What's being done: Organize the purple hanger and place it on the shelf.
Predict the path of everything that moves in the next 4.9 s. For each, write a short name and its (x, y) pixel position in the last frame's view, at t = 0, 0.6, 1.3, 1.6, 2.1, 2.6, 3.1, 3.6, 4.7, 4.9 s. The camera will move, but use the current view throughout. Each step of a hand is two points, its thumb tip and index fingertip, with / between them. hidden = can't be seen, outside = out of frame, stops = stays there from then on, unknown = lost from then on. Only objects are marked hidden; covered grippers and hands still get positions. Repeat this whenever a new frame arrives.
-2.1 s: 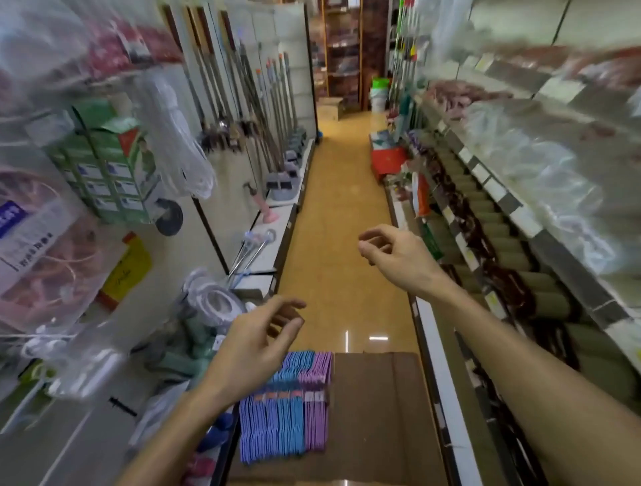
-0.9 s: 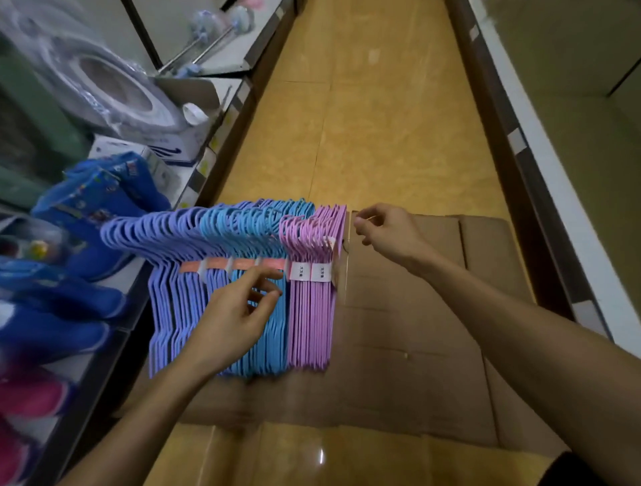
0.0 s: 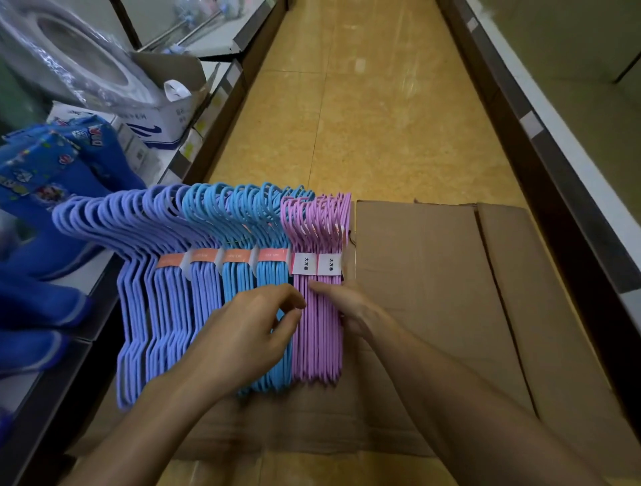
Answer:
bundle of purple hangers: (317, 283) (358, 290) (401, 318) (400, 315) (404, 287) (415, 243) (404, 257) (410, 221) hidden hidden
left hand: (304, 304)/(312, 294) (325, 273)/(329, 263) (380, 253)/(369, 249) (386, 252)/(384, 250) (366, 224)/(371, 226) (340, 219)/(341, 222) (312, 202)/(346, 202) (331, 197)/(333, 180) unknown
right hand: (307, 287)/(311, 286) (342, 300)/(348, 290) (389, 347)/(405, 324) (376, 351)/(422, 290) (401, 306)/(429, 265) (447, 285)/(457, 233) (441, 303)/(435, 245) (442, 235)/(456, 187) unknown

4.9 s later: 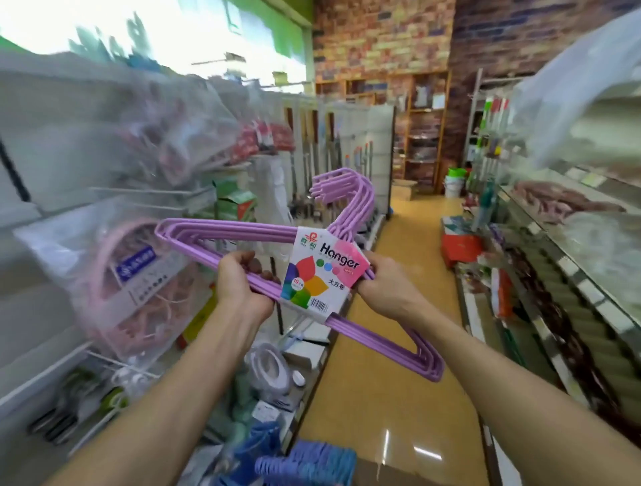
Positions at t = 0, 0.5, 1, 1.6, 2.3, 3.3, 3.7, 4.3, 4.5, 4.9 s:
bundle of purple hangers: (320, 271) (202, 294) outside hidden hidden hidden hidden hidden hidden hidden
left hand: (259, 258)/(248, 264) (86, 297)/(66, 317) unknown
right hand: (349, 274)/(351, 278) (243, 286)/(241, 280) outside unknown

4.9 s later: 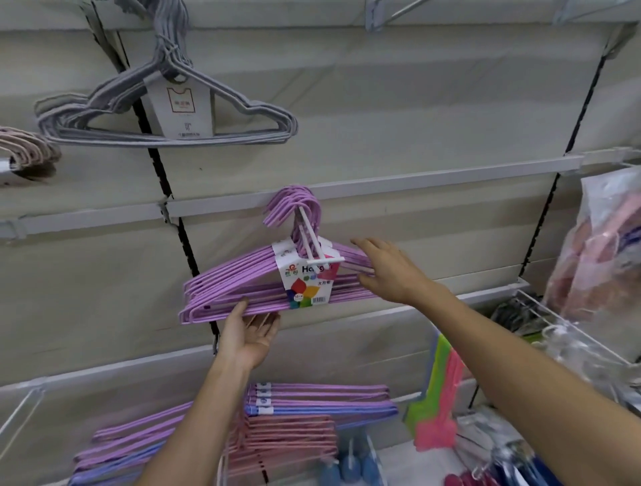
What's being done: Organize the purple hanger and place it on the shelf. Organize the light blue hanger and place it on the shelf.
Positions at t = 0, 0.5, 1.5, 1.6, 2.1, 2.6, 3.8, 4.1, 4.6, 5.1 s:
bundle of purple hangers: (302, 275) (327, 295) hidden hidden hidden hidden hidden hidden hidden hidden
left hand: (255, 296)/(263, 300) (352, 339)/(362, 336) outside outside outside outside outside outside outside outside
right hand: (359, 275)/(354, 238) (488, 281)/(476, 254) unknown

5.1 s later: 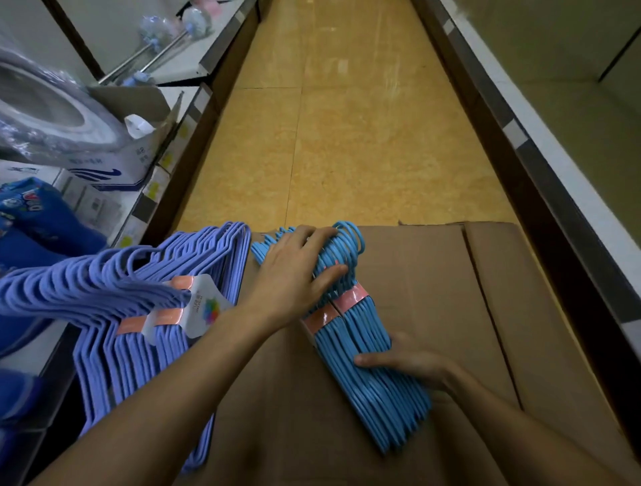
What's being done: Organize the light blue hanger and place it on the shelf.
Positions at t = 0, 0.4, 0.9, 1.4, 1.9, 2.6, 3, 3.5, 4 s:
bundle of light blue hangers: (343, 326) (348, 318) (344, 314) (345, 306) (327, 260) (291, 260) hidden hidden hidden
left hand: (343, 264)/(334, 227) (353, 259)/(343, 227) (356, 257)/(345, 225) (270, 263)/(270, 251) (277, 253)/(273, 259) (220, 216)/(215, 223) outside unknown
right hand: (354, 363)/(353, 346) (320, 370)/(377, 300) (331, 368)/(379, 318) (369, 337)/(398, 288) (382, 294)/(379, 260) (354, 288)/(351, 274) (380, 114)/outside unknown

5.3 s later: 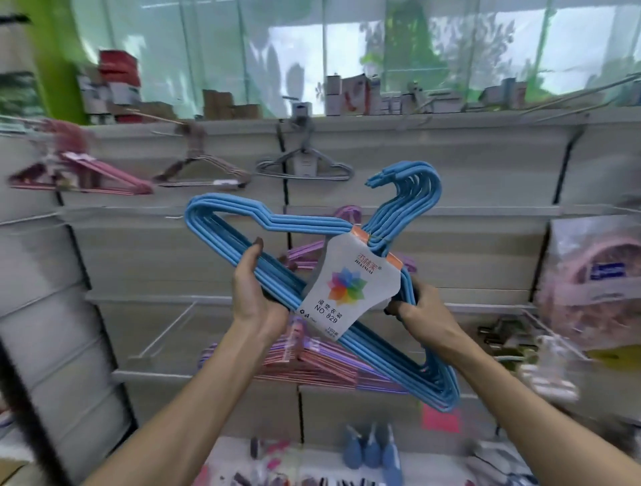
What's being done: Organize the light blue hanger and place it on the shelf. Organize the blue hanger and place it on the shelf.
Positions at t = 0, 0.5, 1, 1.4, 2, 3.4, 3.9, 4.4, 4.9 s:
bundle of light blue hangers: (346, 286) (210, 287) (194, 269) (191, 267) (205, 265) (219, 262) (204, 256) stops
left hand: (268, 242)/(277, 253) (121, 260)/(127, 269) (126, 256)/(132, 260) (135, 259)/(143, 262) (166, 266)/(174, 264) (189, 267)/(193, 271) (176, 271)/(183, 272) (184, 271)/(190, 270) (234, 325)/(236, 319)
right hand: (387, 306)/(382, 287) (255, 297)/(240, 270) (229, 269)/(219, 245) (221, 264)/(215, 242) (225, 258)/(225, 236) (230, 262)/(237, 237) (217, 245)/(227, 233) (223, 242)/(228, 236) (272, 279)/(280, 271)

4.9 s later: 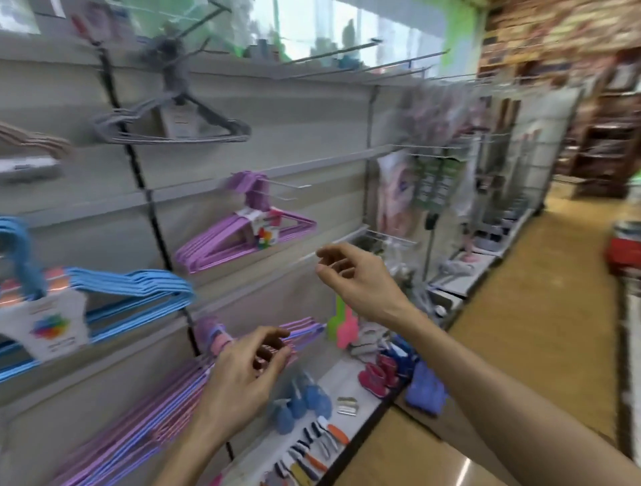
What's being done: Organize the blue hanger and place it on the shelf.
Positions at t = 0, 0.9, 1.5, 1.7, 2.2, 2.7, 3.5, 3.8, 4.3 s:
left hand: (288, 351)/(291, 341) (521, 311)/(524, 305) (525, 284)/(526, 281) (514, 267)/(515, 266) (490, 265)/(492, 264) (468, 323)/(470, 323) (450, 358)/(451, 348) (450, 354)/(451, 349) (446, 353)/(450, 348)
right hand: (318, 267)/(315, 256) (574, 242)/(572, 235) (566, 227)/(565, 225) (551, 217)/(550, 214) (527, 238)/(528, 236) (503, 289)/(505, 286) (469, 364)/(469, 363) (450, 379)/(450, 384) (435, 386)/(434, 386)

